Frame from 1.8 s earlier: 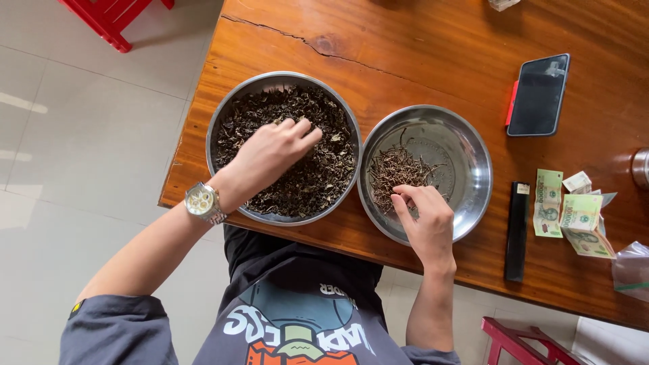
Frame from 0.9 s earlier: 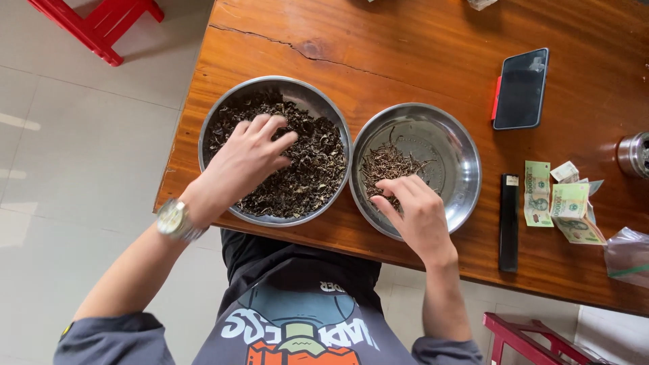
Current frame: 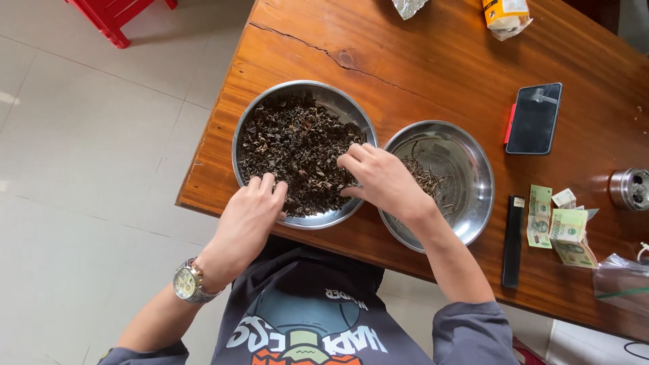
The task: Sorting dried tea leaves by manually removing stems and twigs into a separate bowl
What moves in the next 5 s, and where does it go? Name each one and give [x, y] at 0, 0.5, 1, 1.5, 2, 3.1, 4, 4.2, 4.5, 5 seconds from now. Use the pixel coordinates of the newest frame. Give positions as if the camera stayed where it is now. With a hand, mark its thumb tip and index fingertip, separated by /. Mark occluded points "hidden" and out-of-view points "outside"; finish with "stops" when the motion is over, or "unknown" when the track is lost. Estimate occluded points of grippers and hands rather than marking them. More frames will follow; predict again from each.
left hand: [281, 213]/[279, 193] [289, 193]/[281, 181] [300, 142]/[275, 111] [305, 192]/[303, 139] [308, 187]/[315, 135] [303, 145]/[310, 128] [277, 136]/[300, 124] [273, 136]/[297, 121] [269, 137]/[301, 123] [274, 140]/[307, 130]
right hand: [342, 195]/[345, 170] [335, 206]/[343, 201] [341, 204]/[341, 191] [327, 191]/[324, 147] [323, 178]/[314, 146] [315, 148]/[303, 137] [325, 159]/[323, 158] [320, 163]/[319, 158] [328, 156]/[326, 156] [316, 149]/[315, 152]

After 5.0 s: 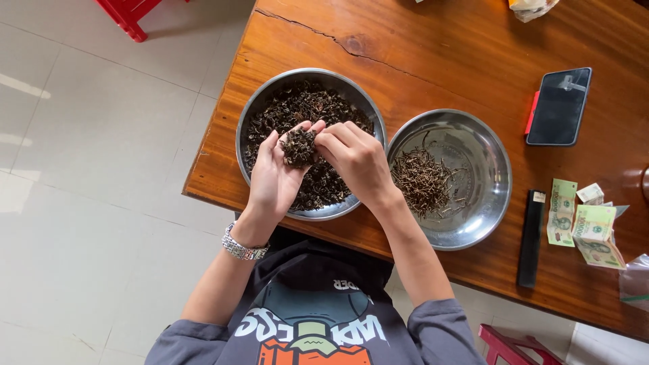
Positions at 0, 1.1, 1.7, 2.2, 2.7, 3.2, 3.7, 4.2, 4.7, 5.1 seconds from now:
left hand: [276, 131]/[310, 121] [313, 153]/[312, 119] [311, 158]/[311, 127] [310, 160]/[310, 131] [309, 144]/[309, 116] [304, 143]/[310, 117] [302, 143]/[311, 121] [300, 141]/[311, 119] [289, 137]/[311, 119] [289, 141]/[311, 122]
right hand: [318, 140]/[317, 143] [338, 142]/[332, 142] [320, 137]/[323, 140] [321, 136]/[325, 143] [327, 139]/[326, 140] [315, 136]/[315, 138] [317, 134]/[321, 141] [334, 145]/[335, 150] [438, 181]/[438, 180] [327, 148]/[329, 150]

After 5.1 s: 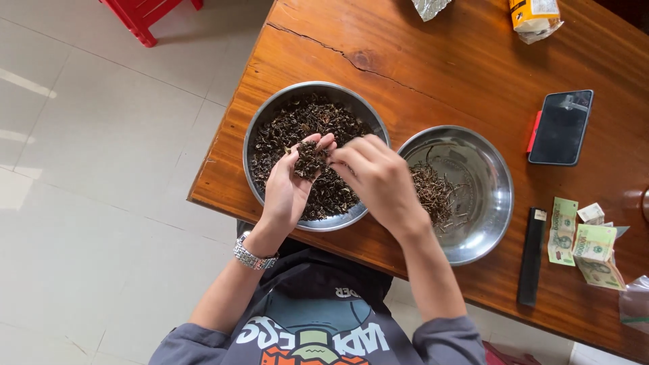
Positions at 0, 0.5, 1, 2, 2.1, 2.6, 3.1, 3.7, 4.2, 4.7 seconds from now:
left hand: [297, 153]/[319, 135] [298, 153]/[315, 143] [304, 153]/[321, 133] [313, 156]/[326, 132] [322, 156]/[327, 133] [310, 174]/[330, 147] [311, 152]/[321, 131] [321, 171]/[341, 136] [318, 174]/[325, 135] [322, 156]/[320, 146]
right hand: [335, 161]/[336, 163] [312, 149]/[313, 153] [361, 161]/[363, 164] [433, 207]/[438, 204] [435, 209]/[439, 206] [429, 216]/[434, 211] [433, 219]/[436, 218] [432, 223]/[434, 223] [432, 251]/[435, 251] [437, 278]/[438, 277]

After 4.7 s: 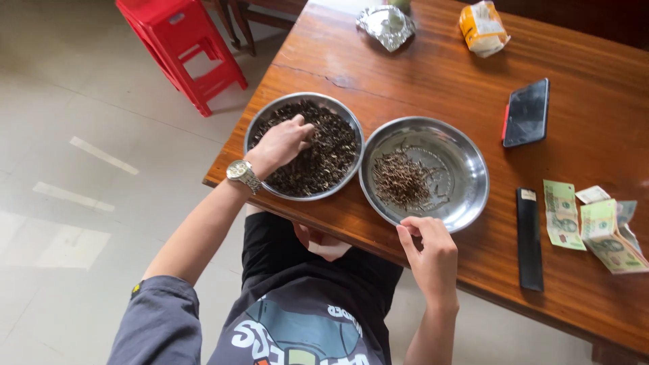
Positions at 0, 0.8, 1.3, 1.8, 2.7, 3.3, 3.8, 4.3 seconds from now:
left hand: [309, 147]/[307, 138] [315, 143]/[300, 142] [306, 147]/[300, 148] [308, 165]/[300, 164] [298, 168]/[305, 161] [285, 166]/[284, 154] [293, 148]/[288, 128] [294, 144]/[295, 134]
right hand: [400, 226]/[403, 227] [383, 202]/[386, 202] [345, 176]/[349, 175] [307, 163]/[314, 162] [313, 160]/[316, 162] [407, 169]/[409, 173] [394, 169]/[396, 172] [392, 169]/[394, 173]

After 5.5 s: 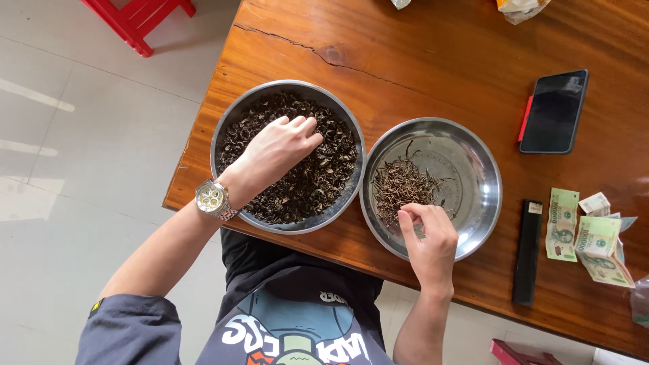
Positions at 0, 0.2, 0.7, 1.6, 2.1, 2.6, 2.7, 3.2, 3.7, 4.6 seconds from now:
left hand: [295, 138]/[316, 139] [294, 142]/[317, 144] [294, 143]/[308, 141] [296, 164]/[297, 156] [304, 131]/[304, 134] [296, 188]/[303, 146] [293, 177]/[301, 148] [292, 144]/[298, 131] [281, 177]/[273, 151] [285, 166]/[282, 163]
right hand: [401, 209]/[402, 210] [399, 210]/[401, 210] [389, 212]/[392, 211] [322, 196]/[328, 196] [336, 198]/[341, 198] [349, 205]/[353, 205] stops

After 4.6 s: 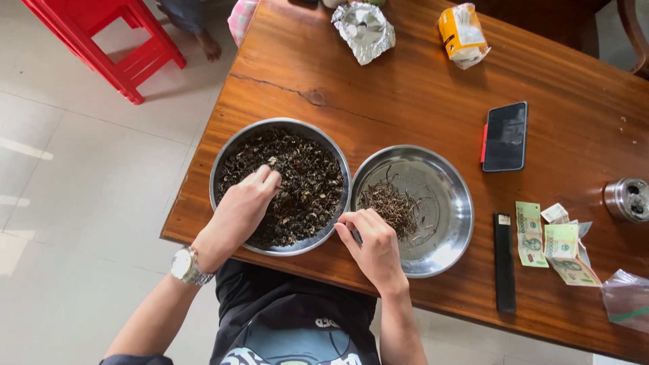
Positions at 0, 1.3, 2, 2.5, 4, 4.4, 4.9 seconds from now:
left hand: [276, 191]/[272, 189] [256, 221]/[248, 193] [286, 217]/[290, 177] [272, 175]/[282, 166] [259, 238]/[262, 197] [276, 234]/[271, 195] [275, 210]/[270, 193]
right hand: [337, 223]/[338, 224] [336, 222]/[339, 222] [338, 227]/[341, 226] [340, 229]/[343, 228] [304, 211]/[304, 183] [309, 224]/[308, 192] [294, 191]/[290, 183]

